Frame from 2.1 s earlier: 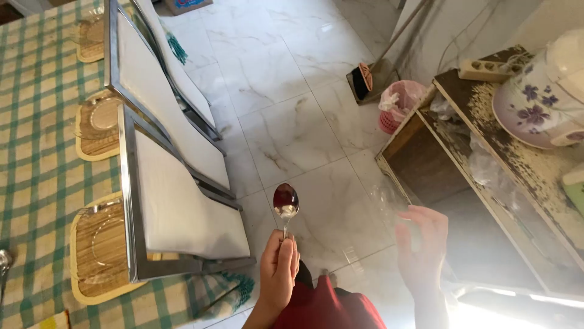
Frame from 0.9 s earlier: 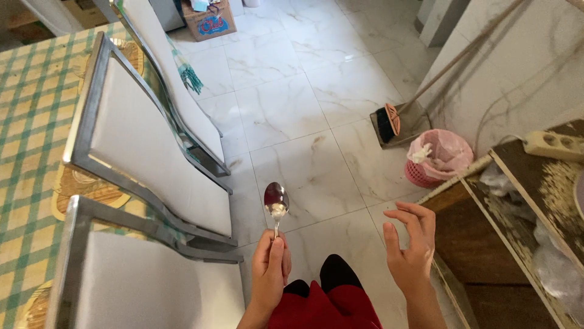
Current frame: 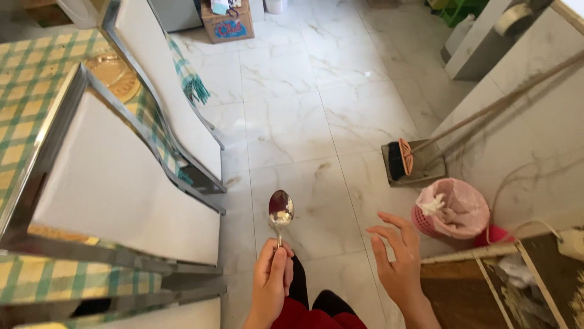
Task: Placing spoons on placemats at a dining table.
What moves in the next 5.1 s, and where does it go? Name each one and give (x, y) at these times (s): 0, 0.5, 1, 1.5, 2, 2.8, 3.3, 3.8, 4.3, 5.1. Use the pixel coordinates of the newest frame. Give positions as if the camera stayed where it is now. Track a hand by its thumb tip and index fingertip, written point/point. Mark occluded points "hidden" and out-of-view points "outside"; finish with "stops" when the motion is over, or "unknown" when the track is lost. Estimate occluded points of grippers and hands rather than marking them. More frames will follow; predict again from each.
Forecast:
metal spoon: (280, 231) (287, 162) (295, 113) (299, 80) (308, 49) (309, 14) outside outside outside outside
left hand: (280, 248)/(291, 257) (287, 175)/(297, 184) (296, 124)/(305, 132) (299, 88)/(308, 96) (310, 55)/(318, 62) (310, 18)/(317, 24) outside outside outside outside
right hand: (374, 236)/(371, 231) (367, 160)/(363, 159) (364, 112)/(360, 112) (361, 78)/(356, 80) (366, 44)/(360, 46) (357, 14)/(353, 15) outside outside outside outside

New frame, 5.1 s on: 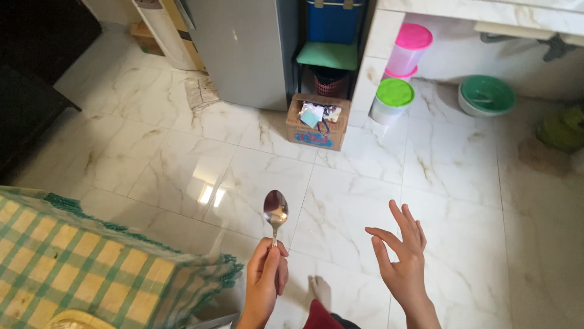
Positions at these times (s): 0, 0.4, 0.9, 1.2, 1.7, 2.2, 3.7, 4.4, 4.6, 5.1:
metal spoon: (275, 231) (284, 163) (251, 119) (215, 102) (136, 93) (56, 63) outside outside outside outside
left hand: (273, 247)/(284, 256) (285, 175)/(297, 182) (254, 127)/(265, 132) (218, 109)/(228, 113) (141, 99)/(153, 101) (65, 68)/(78, 69) outside outside outside outside
right hand: (374, 239)/(366, 233) (371, 154)/(366, 149) (321, 99)/(316, 95) (272, 78)/(267, 76) (196, 54)/(191, 53) (116, 19)/(111, 19) outside outside outside outside

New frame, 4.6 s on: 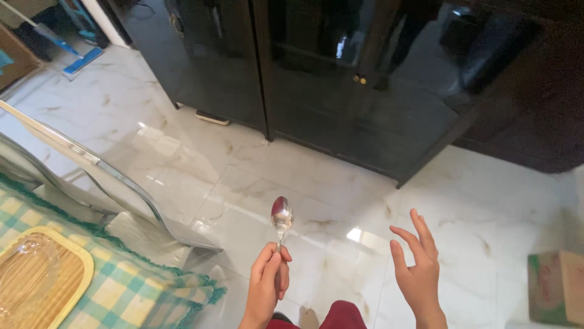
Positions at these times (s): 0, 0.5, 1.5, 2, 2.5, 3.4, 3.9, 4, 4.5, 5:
metal spoon: (280, 237) (253, 173) (224, 67) (204, 58) (163, 59) (112, 84) (94, 130) (97, 143) (100, 194) (97, 206)
left hand: (275, 253)/(287, 261) (251, 177)/(262, 179) (225, 60)/(233, 61) (205, 48)/(213, 49) (165, 50)/(172, 49) (119, 73)/(117, 75) (97, 120)/(91, 126) (99, 133)/(95, 139) (101, 186)/(102, 189) (99, 200)/(100, 201)
right hand: (393, 243)/(390, 231) (335, 152)/(332, 145) (271, 37)/(267, 35) (244, 25)/(240, 23) (195, 25)/(191, 25) (114, 23)/(110, 23) (58, 8)/(56, 8) (51, 6)/(50, 6) (45, 22)/(38, 21) (42, 26)/(37, 26)

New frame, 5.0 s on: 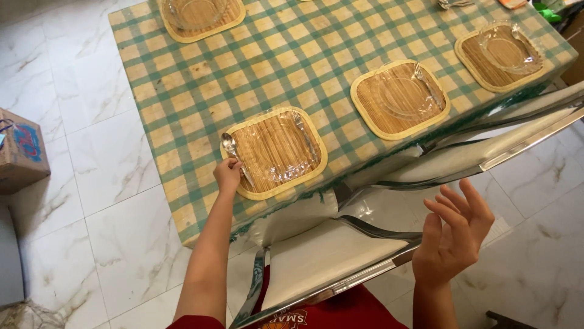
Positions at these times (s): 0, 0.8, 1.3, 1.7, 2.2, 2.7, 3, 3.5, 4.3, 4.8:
metal spoon: (236, 158) (244, 156) (253, 173) (253, 173) (253, 173) hidden hidden hidden hidden hidden
left hand: (240, 162)/(239, 162) (247, 159)/(243, 162) (237, 133)/(232, 132) (409, 223)/(420, 210) outside outside outside outside outside outside
right hand: (434, 209)/(429, 201) (431, 207)/(430, 197) (505, 274)/(509, 267) outside outside outside outside outside outside outside

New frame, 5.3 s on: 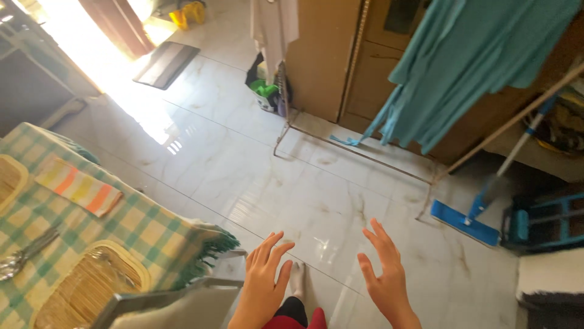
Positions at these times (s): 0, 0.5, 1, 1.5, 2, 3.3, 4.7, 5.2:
metal spoon: hidden hidden hidden (51, 252) (51, 252) (45, 250) (66, 229) (84, 231)
metal spoon: hidden hidden hidden (55, 256) (55, 256) (55, 256) (55, 256) (43, 249)
left hand: (288, 264)/(291, 245) (250, 188)/(250, 175) (230, 151)/(226, 143) (206, 121)/(199, 118) (157, 128)/(150, 130) (59, 230)/(57, 240) (73, 221)/(74, 224) (91, 221)/(92, 223)
right hand: (361, 255)/(364, 231) (316, 173)/(318, 154) (286, 115)/(281, 102) (245, 77)/(237, 69) (205, 75)/(197, 72) (78, 90)/(68, 89) (17, 180)/(12, 179) (21, 228)/(19, 226)

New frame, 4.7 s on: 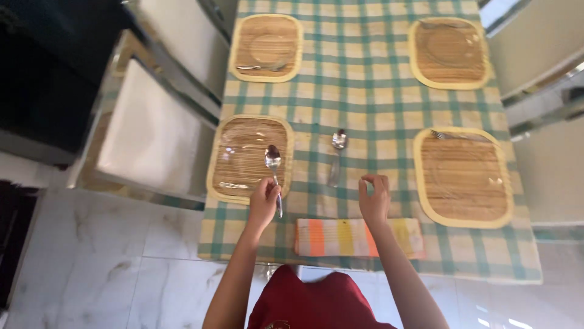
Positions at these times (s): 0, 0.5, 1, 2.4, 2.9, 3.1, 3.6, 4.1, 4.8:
metal spoon: (276, 178) (247, 188) (235, 196) (245, 188) (327, 204) (389, 240) outside outside outside
metal spoon: (337, 157) (342, 154) (344, 150) (386, 178) (441, 275) outside outside outside outside
left hand: (279, 187)/(277, 186) (252, 197)/(251, 196) (240, 205)/(240, 204) (248, 196)/(251, 197) (325, 214)/(329, 221) (381, 245)/(377, 262) outside outside outside
right hand: (362, 181)/(365, 178) (336, 155)/(342, 155) (334, 147)/(341, 150) (383, 177)/(385, 179) (458, 289)/(443, 281) outside outside outside outside

